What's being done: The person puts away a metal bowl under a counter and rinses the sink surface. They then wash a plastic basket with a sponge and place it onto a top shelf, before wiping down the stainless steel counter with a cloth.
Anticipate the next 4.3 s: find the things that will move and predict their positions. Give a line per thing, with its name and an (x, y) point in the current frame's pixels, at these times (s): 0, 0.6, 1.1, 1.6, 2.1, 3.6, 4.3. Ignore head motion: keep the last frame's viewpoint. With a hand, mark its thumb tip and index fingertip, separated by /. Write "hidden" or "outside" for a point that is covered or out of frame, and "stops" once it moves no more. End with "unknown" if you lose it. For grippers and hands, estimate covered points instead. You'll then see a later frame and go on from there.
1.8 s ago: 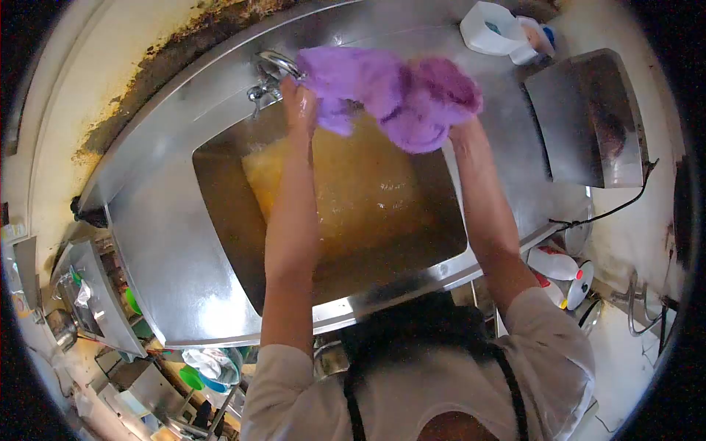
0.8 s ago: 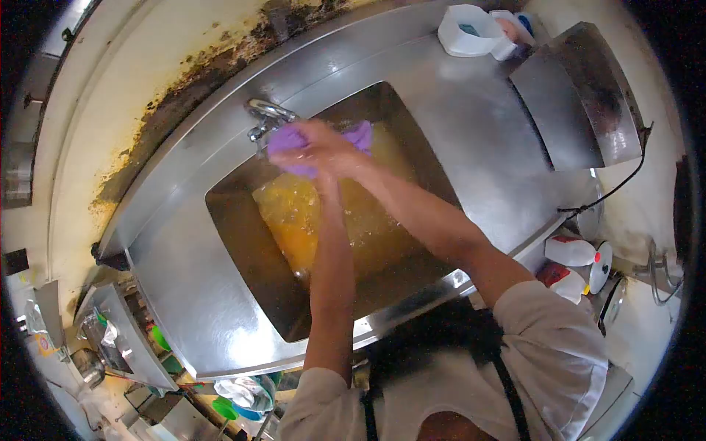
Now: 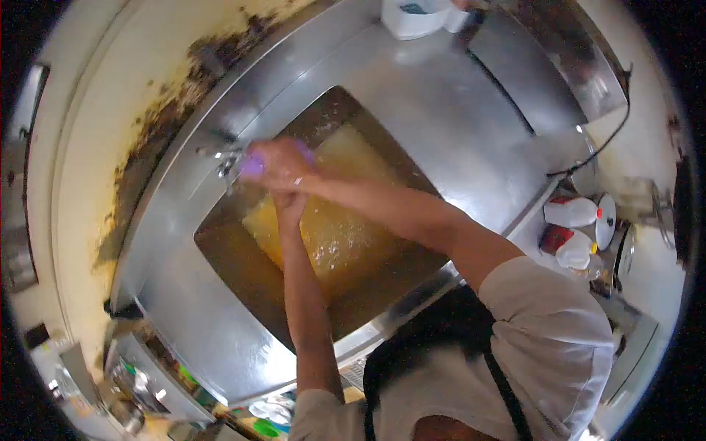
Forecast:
purple cloth: (274, 163) (287, 156) (284, 168) (278, 176) (315, 186) (534, 159) (498, 143)
left hand: (299, 171)/(285, 157) (282, 172)/(267, 157) (263, 167)/(264, 159) (263, 174)/(274, 165) (246, 174)/(244, 165) (527, 177)/(525, 157) (480, 191)/(475, 181)
right hand: (246, 194)/(251, 164) (295, 132)/(284, 136) (278, 147)/(273, 148) (271, 175)/(268, 166) (313, 154)/(307, 163) (542, 154)/(558, 147) (497, 144)/(502, 125)

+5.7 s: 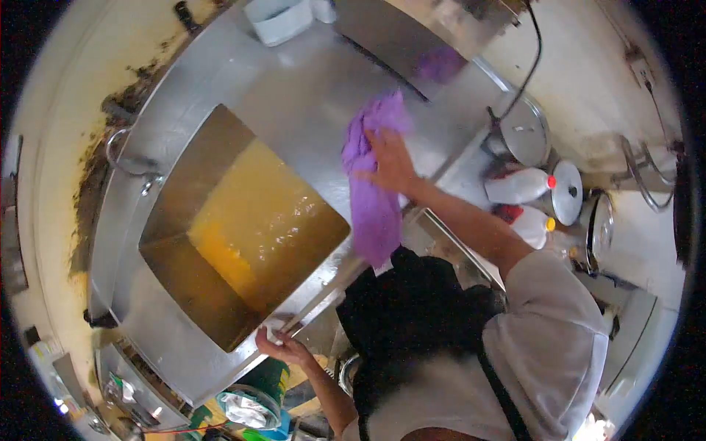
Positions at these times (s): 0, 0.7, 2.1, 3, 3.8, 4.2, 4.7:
purple cloth: (374, 176) (225, 94) (164, 213) (163, 227) (118, 191) (159, 213) (172, 230)
left hand: (274, 332)/(263, 330) (223, 360)/(220, 361) (136, 218)/(141, 211) (144, 230)/(149, 223) (157, 224)/(151, 223) (130, 216)/(134, 210) (153, 238)/(156, 227)
right hand: (358, 172)/(368, 127) (218, 96)/(216, 86) (162, 186)/(163, 185) (143, 205)/(153, 206) (57, 174)/(67, 187) (184, 200)/(185, 191) (154, 259)/(153, 249)

